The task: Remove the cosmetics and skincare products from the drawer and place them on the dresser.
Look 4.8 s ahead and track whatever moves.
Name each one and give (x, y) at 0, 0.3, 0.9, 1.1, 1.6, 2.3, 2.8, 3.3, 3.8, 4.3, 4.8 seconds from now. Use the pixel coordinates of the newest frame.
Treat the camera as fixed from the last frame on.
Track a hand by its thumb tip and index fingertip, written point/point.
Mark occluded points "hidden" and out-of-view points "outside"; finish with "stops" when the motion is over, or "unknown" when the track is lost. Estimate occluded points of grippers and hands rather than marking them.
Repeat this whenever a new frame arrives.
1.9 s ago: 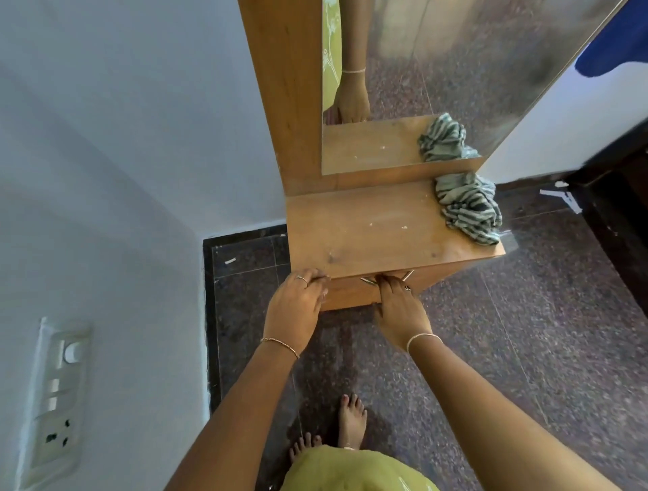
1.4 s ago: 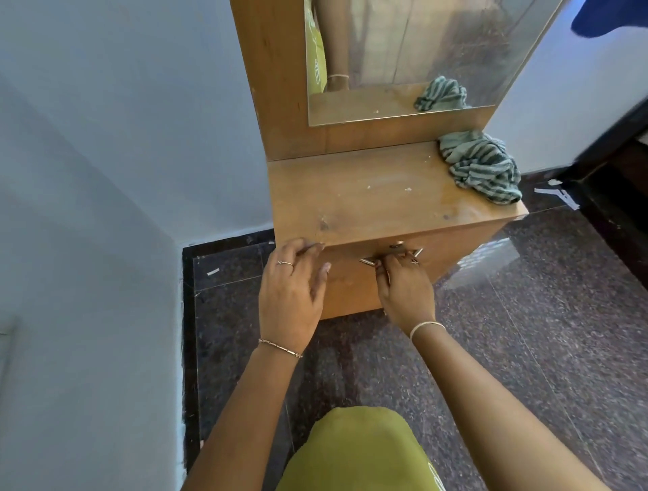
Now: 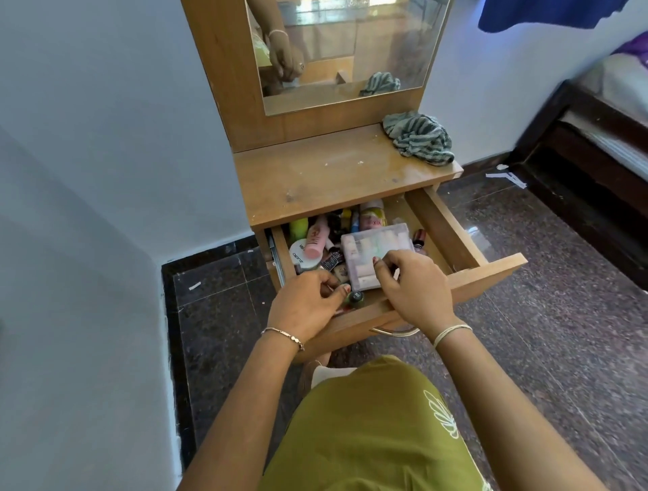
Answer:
clear plastic box: (376, 253) (376, 253) (388, 271) (389, 271) (392, 251) (279, 162) (272, 157) (279, 160) stops
pink Vaseline tube: (373, 216) (373, 216) (373, 216) (373, 216) (373, 216) (373, 216) (373, 216) (373, 216) (379, 265) (391, 266) (417, 208)
left hand: (347, 285)/(342, 289) (359, 273)/(346, 256) (361, 279)/(349, 264) (360, 278)/(352, 268) (369, 265)/(362, 253) (262, 178)/(250, 169) (257, 173)/(248, 164) (324, 249)/(326, 244) (342, 279)/(341, 273) (347, 284)/(348, 277) (416, 256)/(404, 210)
right hand: (378, 256)/(389, 279) (383, 254)/(389, 274) (405, 258)/(412, 267) (407, 260)/(423, 254) (420, 237)/(425, 228) (309, 160)/(319, 148) (301, 155)/(308, 149) (386, 228)/(392, 226) (374, 264)/(403, 243) (393, 256)/(400, 263) (421, 205)/(423, 215)

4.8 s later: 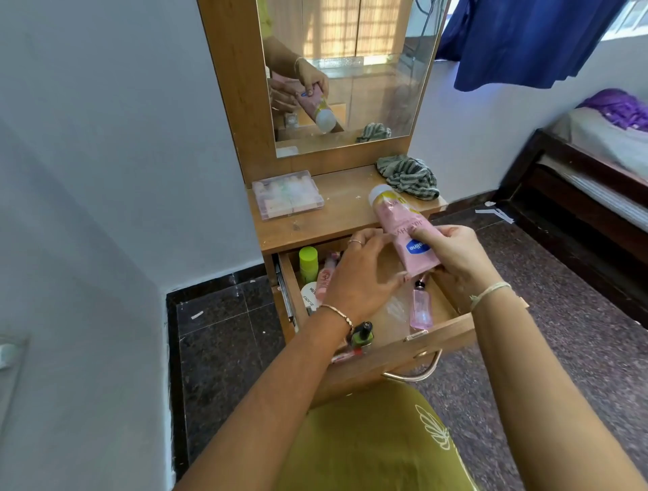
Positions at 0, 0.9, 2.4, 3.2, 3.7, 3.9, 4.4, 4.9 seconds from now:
pink Vaseline tube: (404, 230) (372, 185) (372, 192) stops
lime green bottle: (309, 263) (309, 263) (312, 264) (309, 262) (317, 188) (323, 164) stops
pink bottle with frosted cap: (326, 276) hidden (330, 269) (333, 270) (359, 176) (354, 152) (344, 157) (344, 156)
left hand: (407, 275)/(396, 235) (371, 221)/(378, 202) (315, 277)/(313, 259) (316, 258)/(301, 238) (326, 175)/(309, 160) (332, 154)/(319, 141) (331, 153)/(322, 140) (329, 167)/(322, 151)
right hand: (410, 231)/(413, 240) (391, 188)/(400, 190) (326, 268)/(343, 262) (327, 275)/(336, 271) (344, 185)/(363, 172) (345, 160)/(355, 148) (341, 160)/(348, 147) (360, 167)/(374, 154)

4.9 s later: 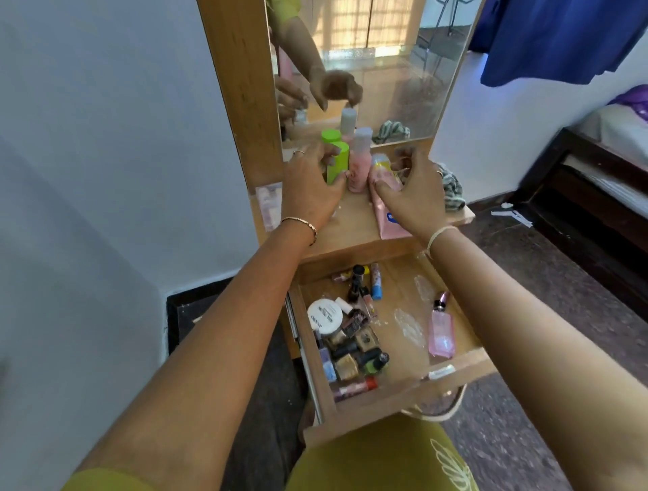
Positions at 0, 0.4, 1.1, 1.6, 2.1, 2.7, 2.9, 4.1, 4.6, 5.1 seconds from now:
pink perfume bottle with metallic cap: (440, 328) (440, 328) (443, 334) (436, 330) (409, 274) (375, 192) (365, 190) stops
dark red nail polish with black cap: (356, 282) (356, 282) (356, 282) (356, 282) (356, 282) (358, 279) (357, 280) (344, 184) (349, 195) (349, 198)
round white jar: (324, 316) (324, 316) (324, 316) (324, 316) (324, 316) (324, 316) (324, 316) (324, 316) (324, 316) (337, 313)
left hand: (344, 175)/(336, 157) (356, 278)/(356, 274) (345, 307)/(348, 302) (344, 305)/(346, 303) (345, 302)/(341, 283) (377, 292)/(355, 275) (364, 293)/(357, 280) (350, 182)/(343, 172) (349, 195)/(341, 176) (333, 320)/(337, 300)
right hand: (379, 176)/(396, 160) (418, 276)/(423, 271) (426, 333)/(449, 305) (421, 316)/(438, 292) (400, 266)/(426, 244) (366, 198)/(388, 160) (364, 197)/(374, 156) (380, 223)/(399, 202) (401, 234)/(415, 221) (376, 306)/(373, 303)

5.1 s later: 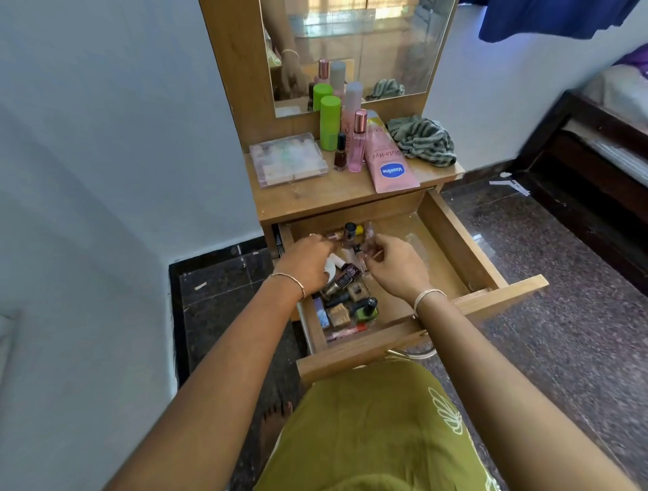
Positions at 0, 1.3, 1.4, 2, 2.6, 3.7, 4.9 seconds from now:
round white jar: (330, 266) (326, 225) (328, 211) (300, 145) (301, 138) stops
nail polish with gold cap: (342, 279) (352, 257) (357, 249) (361, 241) (361, 239) (352, 166) (357, 166)
left hand: (325, 271)/(330, 254) (336, 244)/(325, 198) (339, 229)/(325, 189) (311, 154)/(290, 132) (301, 155)/(295, 135) (343, 163)/(350, 144) (352, 201)/(346, 194)
right hand: (367, 257)/(364, 255) (357, 252)/(356, 242) (364, 242)/(363, 234) (372, 235)/(369, 228) (372, 230)/(371, 224) (377, 231)/(377, 223) (379, 241)/(377, 237)

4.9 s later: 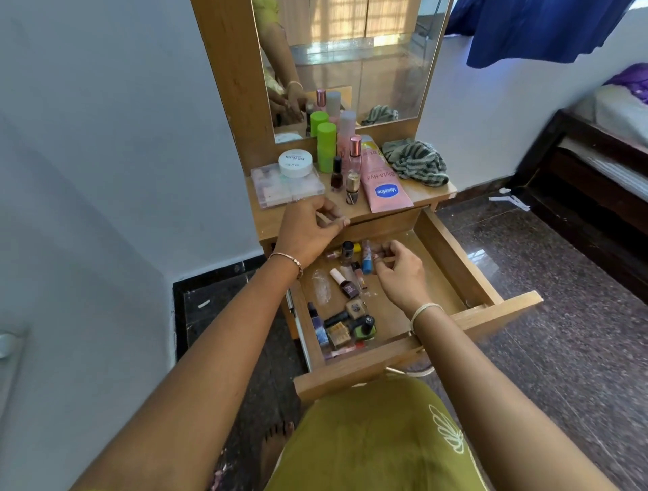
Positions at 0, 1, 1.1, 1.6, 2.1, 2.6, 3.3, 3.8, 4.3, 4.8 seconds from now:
small blue bottle with dark cap: (318, 327) hidden hidden (327, 331) (309, 253) (257, 162) (259, 159) stops
green nail polish with black cap: (364, 328) (363, 325) (364, 325) (364, 308) (345, 252) (282, 152) (271, 157) stops
left hand: (347, 222)/(341, 215) (323, 322)/(313, 306) (325, 323)/(316, 305) (337, 319)/(339, 303) (312, 240)/(301, 222) (257, 137)/(248, 135) (254, 129)/(245, 122) (317, 232)/(316, 218) (335, 315)/(333, 302) (327, 307)/(325, 318)
right hand: (375, 259)/(372, 255) (363, 330)/(361, 319) (361, 322)/(360, 316) (364, 302)/(368, 284) (351, 242)/(354, 224) (294, 138)/(285, 124) (282, 142)/(273, 123) (347, 231)/(350, 222) (368, 333)/(371, 317) (370, 324)/(366, 314)

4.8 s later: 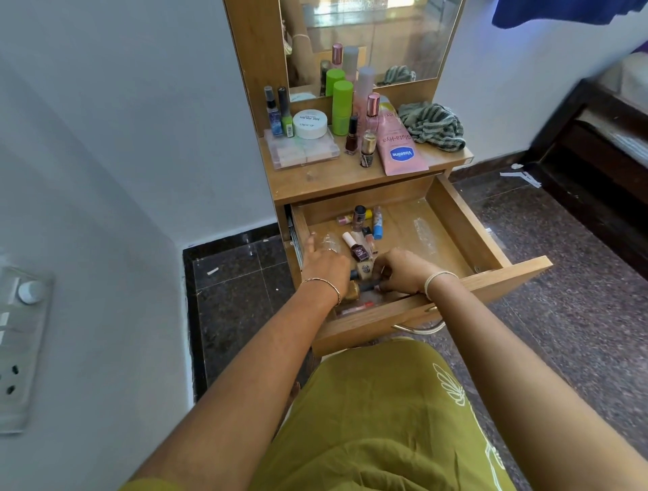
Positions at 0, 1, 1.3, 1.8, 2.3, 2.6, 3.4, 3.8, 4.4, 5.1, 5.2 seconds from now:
beige square nail polish: (363, 270) (300, 147) (305, 136) (308, 136) (309, 130) stops
mustard yellow square nail polish: (354, 290) (348, 150) (325, 127) stops
pink lip balm with red cap: (357, 308) (357, 308) (357, 308) (357, 308) (357, 308) (357, 308) (358, 298) (359, 273) (349, 253) (319, 171) (322, 159)
maroon nail polish with white cap: (356, 247) (356, 247) (356, 247) (356, 247) (356, 247) (356, 247) (356, 247) (356, 247) (362, 249) (362, 165) (359, 150)
left hand: (338, 268)/(337, 278) (291, 119)/(284, 121) (305, 102)/(298, 104) (314, 103)/(306, 99) (337, 175)/(331, 167) (356, 294)/(351, 285) (356, 302)/(345, 286) (357, 278)/(352, 265) (355, 259)/(344, 253) (327, 172)/(319, 162) (330, 162)/(320, 151)
right hand: (379, 285)/(376, 276) (370, 132)/(364, 123) (333, 100)/(330, 95) (327, 103)/(325, 96) (359, 163)/(362, 158) (367, 276)/(375, 266) (369, 293)/(366, 289) (378, 243)/(381, 242) (352, 249)/(363, 251) (356, 166)/(366, 165) (354, 152)/(365, 152)

